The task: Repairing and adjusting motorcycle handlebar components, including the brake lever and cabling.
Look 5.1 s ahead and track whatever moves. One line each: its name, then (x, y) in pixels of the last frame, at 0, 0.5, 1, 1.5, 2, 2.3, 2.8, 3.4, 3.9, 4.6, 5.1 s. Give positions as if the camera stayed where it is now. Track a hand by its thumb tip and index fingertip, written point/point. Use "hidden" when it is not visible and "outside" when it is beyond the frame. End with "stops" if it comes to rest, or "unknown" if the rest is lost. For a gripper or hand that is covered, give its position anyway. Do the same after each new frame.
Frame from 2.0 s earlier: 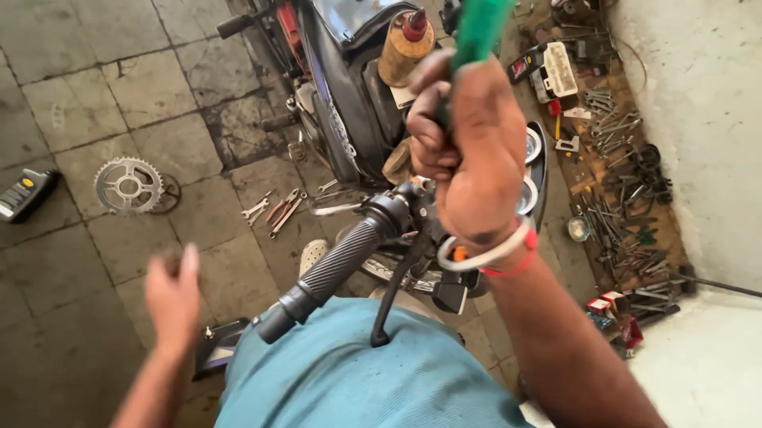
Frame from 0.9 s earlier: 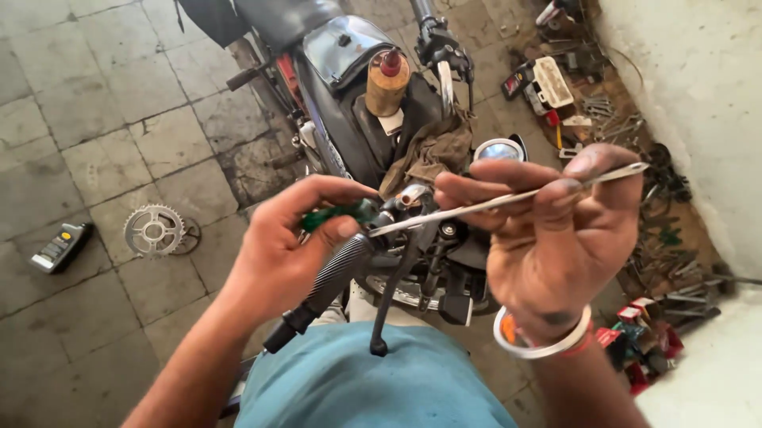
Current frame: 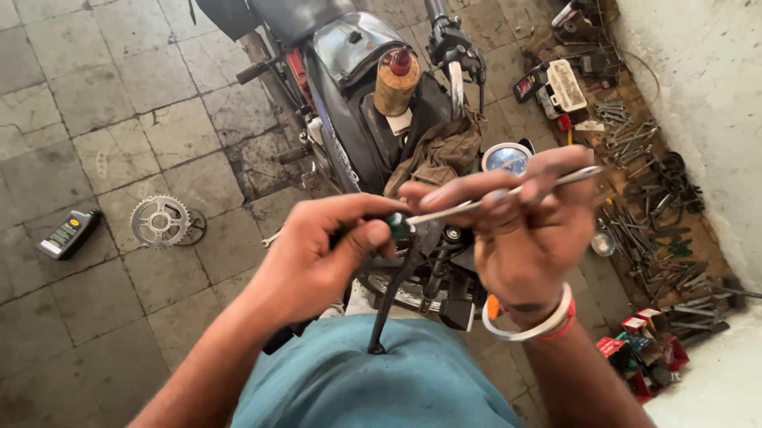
green screwdriver handle: (383, 227) (341, 220) (606, 103) (491, 130) (463, 136) (461, 137) (443, 173) (433, 159) (423, 147) hidden hidden
steel screwdriver shaft: (505, 195) (442, 162) (452, 176) (407, 196) (400, 202) (401, 201) (395, 210) (403, 201) (401, 198) (392, 210) (391, 206)
left hand: (385, 226)/(403, 209) (383, 211)/(387, 182) (367, 193)/(362, 174) (390, 255)/(372, 214) (393, 256)/(377, 208) (393, 257)/(383, 211) (399, 253)/(370, 237) (399, 254)/(365, 237) (398, 253)/(381, 233) (398, 261)/(385, 259) (398, 260)/(382, 259)
right hand: (510, 184)/(530, 187) (420, 192)/(442, 152) (505, 143)/(522, 102) (433, 167)/(453, 134) (419, 177)/(426, 122) (417, 179)/(501, 55) (491, 98)/(462, 136) (481, 70)/(454, 113) (461, 77)/(419, 120) (478, 89)/(453, 134) (475, 96)/(455, 145)

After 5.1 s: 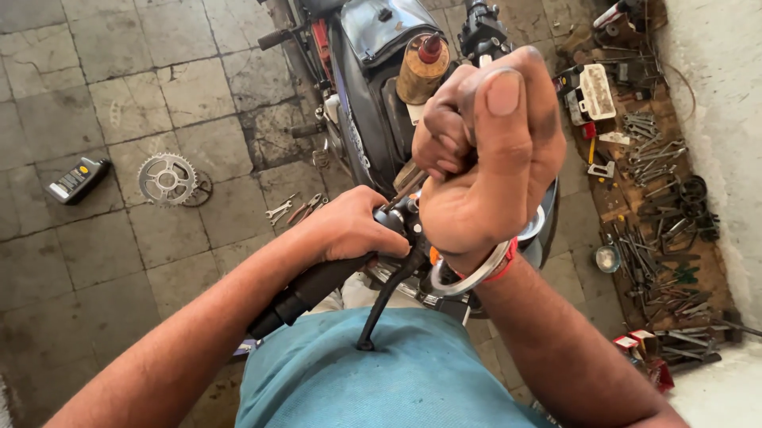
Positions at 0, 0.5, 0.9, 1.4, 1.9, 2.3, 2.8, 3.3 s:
green screwdriver handle: hidden hidden (468, 103) (467, 125) (461, 123) (471, 139) (480, 163) (474, 137)
steel screwdriver shaft: (402, 194) (399, 191) (389, 178) (413, 163) (404, 167) (407, 172) (423, 180) (414, 171)
left hand: (401, 251)/(386, 247) (401, 247)/(389, 241) (400, 243)/(385, 232) (393, 228)/(388, 223) (397, 233)/(388, 232) (397, 230)/(385, 232) (399, 231)/(386, 232) (405, 233)/(396, 232)
right hand: (513, 79)/(481, 135) (491, 84)/(466, 126) (432, 63)/(442, 77) (474, 149)/(485, 136) (438, 154)/(457, 127) (473, 163)/(461, 152) (503, 165)/(487, 154) (473, 168)/(478, 161)

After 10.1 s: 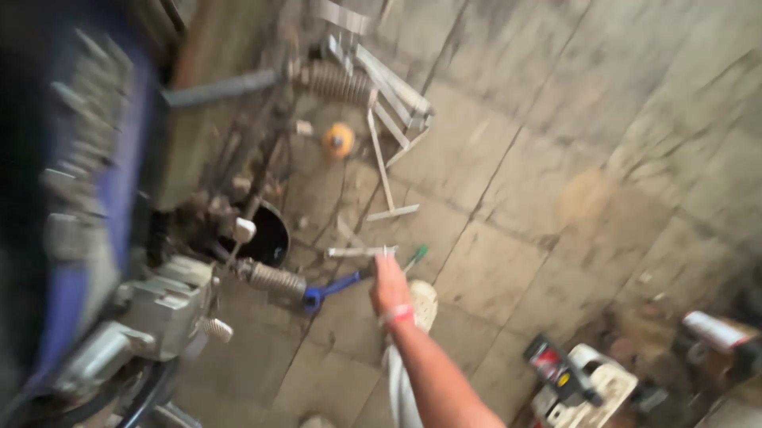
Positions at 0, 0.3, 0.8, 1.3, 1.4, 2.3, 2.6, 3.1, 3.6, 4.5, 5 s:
steel T-handle socket wrench: (355, 238) (342, 356) outside outside outside outside outside outside outside outside outside
right hand: (383, 275)/(378, 254) (370, 371)/(357, 356) outside outside unknown

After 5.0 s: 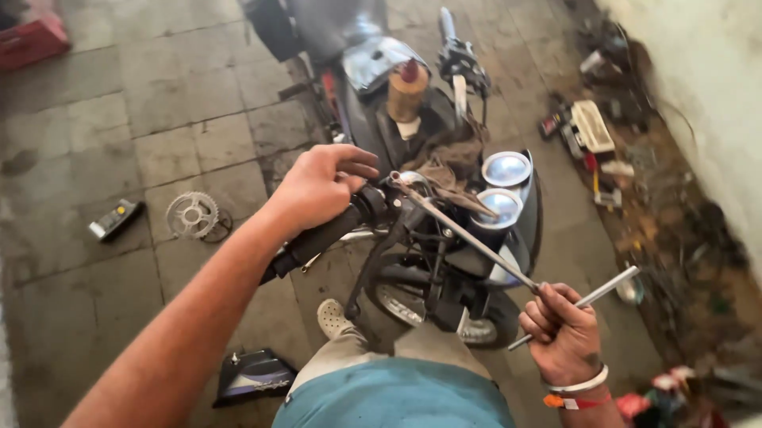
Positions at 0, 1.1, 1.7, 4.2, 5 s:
steel T-handle socket wrench: (474, 241) (497, 243) (508, 226) (343, 80) (361, 88)
left hand: (359, 188)/(369, 162) (367, 186)/(371, 180) (356, 179)/(361, 175) (355, 178)/(354, 197) (358, 174)/(357, 194)
right hand: (551, 289)/(549, 296) (568, 266)/(570, 265) (548, 236)/(564, 234) outside outside/(397, 23)

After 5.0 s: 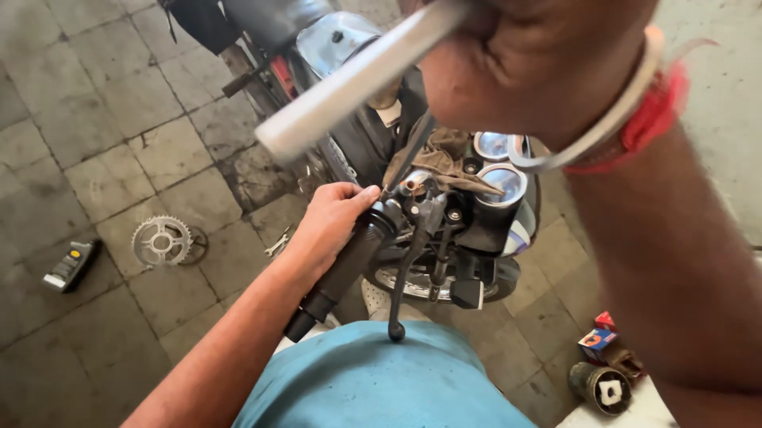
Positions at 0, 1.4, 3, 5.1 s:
steel T-handle socket wrench: (419, 137) (433, 86) (462, 119) (450, 111)
left hand: (373, 190)/(375, 210) (370, 188)/(365, 204) (421, 195)/(409, 194) (368, 176)/(360, 219)
right hand: (442, 28)/(459, 58) outside/(427, 32) (603, 12)/(541, 54) (557, 149)/(541, 141)

